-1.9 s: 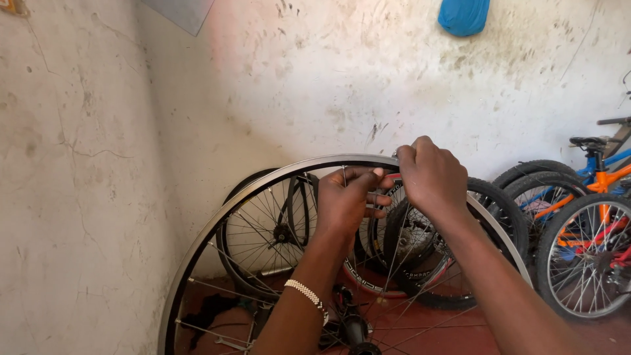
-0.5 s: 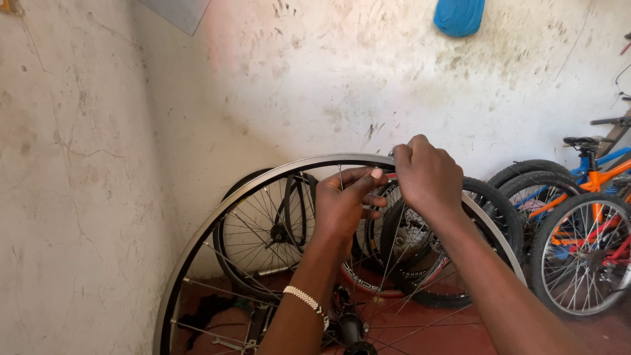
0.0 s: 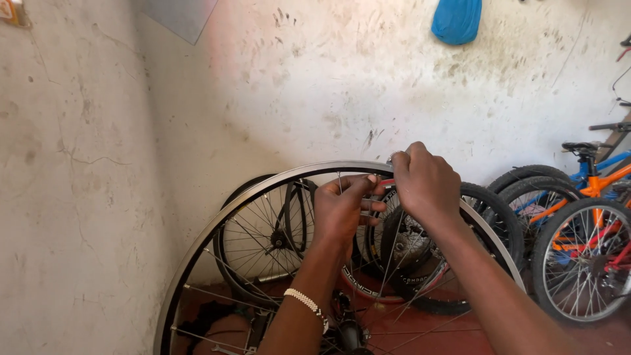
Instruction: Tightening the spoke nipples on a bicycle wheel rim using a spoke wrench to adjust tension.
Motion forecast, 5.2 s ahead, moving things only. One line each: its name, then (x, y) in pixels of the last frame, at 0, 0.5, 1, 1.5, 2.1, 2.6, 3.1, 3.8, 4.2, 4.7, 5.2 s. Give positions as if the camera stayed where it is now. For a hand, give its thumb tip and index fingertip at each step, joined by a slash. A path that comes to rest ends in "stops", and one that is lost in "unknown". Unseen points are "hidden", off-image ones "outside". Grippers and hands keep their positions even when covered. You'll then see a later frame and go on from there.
left hand: (372, 180)/(375, 184) (380, 183)/(371, 184) (372, 182)/(380, 182) (376, 184)/(377, 186) (374, 183)/(377, 185) (381, 191)/(360, 196) (308, 190)/(317, 193) (308, 189)/(313, 187) (305, 189)/(316, 183) (309, 190)/(309, 189) (299, 188)/(313, 183)

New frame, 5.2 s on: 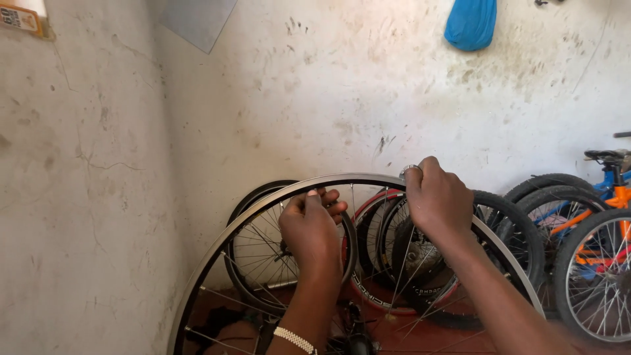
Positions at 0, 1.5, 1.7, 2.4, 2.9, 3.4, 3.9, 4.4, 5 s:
left hand: (311, 197)/(324, 192) (349, 189)/(363, 191) (351, 191)/(360, 192) (318, 201)/(324, 200) (315, 200)/(312, 197) (279, 215)/(292, 211) (286, 208)/(290, 206) (280, 210)/(292, 199) (249, 232)/(257, 227)

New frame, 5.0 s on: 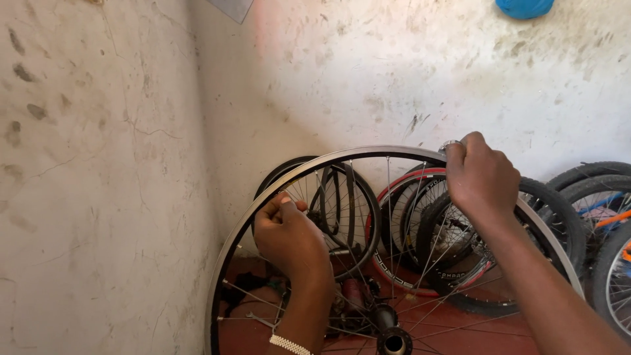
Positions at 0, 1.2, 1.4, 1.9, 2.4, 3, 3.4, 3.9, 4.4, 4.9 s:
small round spoke wrench: (451, 147) (452, 146) (453, 143) (410, 138) (425, 191) (406, 179) (400, 178) (389, 178) stops
left hand: (282, 203)/(288, 199) (286, 192)/(295, 193) (286, 195)/(296, 193) (325, 161)/(318, 178) (316, 164)/(307, 186) (307, 169)/(300, 196) (302, 172)/(299, 201) (407, 137)/(390, 158) (407, 166)/(398, 172) (412, 164)/(393, 174)
right hand: (456, 143)/(462, 165) (461, 143)/(465, 162) (461, 140)/(462, 157) (417, 137)/(415, 144) (421, 200)/(426, 199) (395, 191)/(403, 182) (406, 188)/(415, 172) (371, 186)/(403, 181) (400, 182)/(400, 183) (391, 183)/(389, 195)

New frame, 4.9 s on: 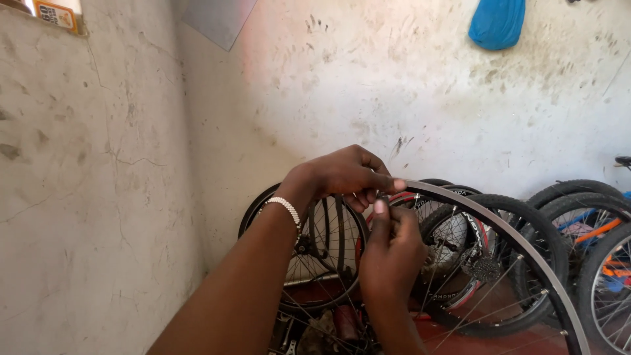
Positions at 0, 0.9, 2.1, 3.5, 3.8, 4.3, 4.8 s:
small round spoke wrench: (382, 204) (381, 204) (380, 207) (378, 205) (381, 206) (384, 213) (407, 137)
left hand: (401, 188)/(383, 197) (397, 179)/(374, 197) (392, 182)/(377, 200) (386, 179)/(369, 193) (387, 181)/(377, 196) (386, 180)/(382, 191) (387, 176)/(383, 184)
right hand: (381, 207)/(379, 218) (388, 208)/(378, 216) (390, 207)/(381, 210) (363, 214)/(394, 208) (389, 207)/(384, 203) (383, 212)/(367, 225) (405, 135)/(403, 154)

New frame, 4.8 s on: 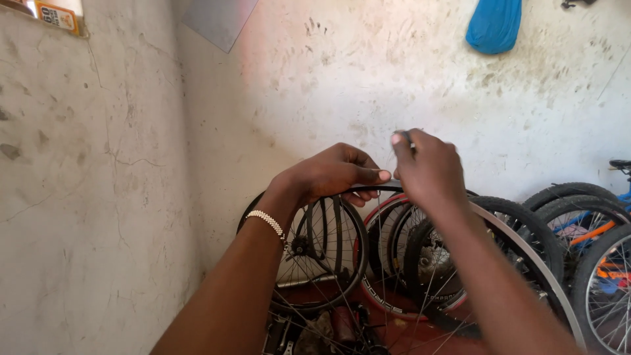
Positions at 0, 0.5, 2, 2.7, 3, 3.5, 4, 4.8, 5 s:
silver and black spoked bicycle wheel without tire: (380, 343) (374, 342) (372, 330) (370, 337) (370, 338) (376, 333) (373, 330) (372, 334) (371, 336)
small round spoke wrench: (403, 138) (383, 168) (381, 172) stops
left hand: (383, 176)/(379, 184) (367, 193)/(368, 202) (375, 205)/(378, 207) (367, 203)/(385, 198) (373, 203)/(375, 204) (337, 202)/(356, 215) (341, 209)/(333, 207) (367, 201)/(379, 207) (369, 200)/(376, 202)
right hand: (401, 136)/(399, 155) (385, 167)/(388, 177) (380, 169)/(382, 189) (384, 167)/(384, 176) (381, 169)/(382, 191) stops

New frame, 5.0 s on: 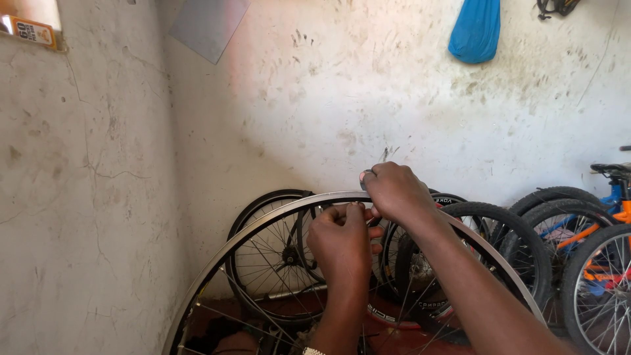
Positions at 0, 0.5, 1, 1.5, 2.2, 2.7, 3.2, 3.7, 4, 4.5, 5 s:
silver and black spoked bicycle wheel without tire: (357, 347) (358, 347) (358, 344) (357, 344) (363, 347) (361, 335) (363, 334) (361, 334) (362, 336) (363, 334) (363, 342)
small round spoke wrench: (366, 180) (366, 180) (367, 182) (378, 175) (401, 169) (402, 191) (396, 208) (381, 213) (377, 213) (371, 214) (369, 213)
left hand: (354, 209)/(361, 211) (362, 212)/(358, 212) (359, 223)/(346, 215) (387, 220)/(394, 220) (369, 162)/(361, 165) (360, 186)/(355, 200) (364, 180)/(355, 199) (367, 179)/(358, 196) (367, 178)/(358, 195) (369, 178)/(364, 197) (366, 179)/(366, 192)
right hand: (368, 178)/(370, 195) (370, 176)/(368, 192) (367, 180)/(367, 196) (380, 167)/(372, 186) (400, 165)/(405, 189) (404, 196)/(394, 177) (400, 209)/(396, 205) (375, 210)/(380, 214) (371, 214)/(383, 210) (370, 223)/(373, 212) (359, 225)/(368, 215)

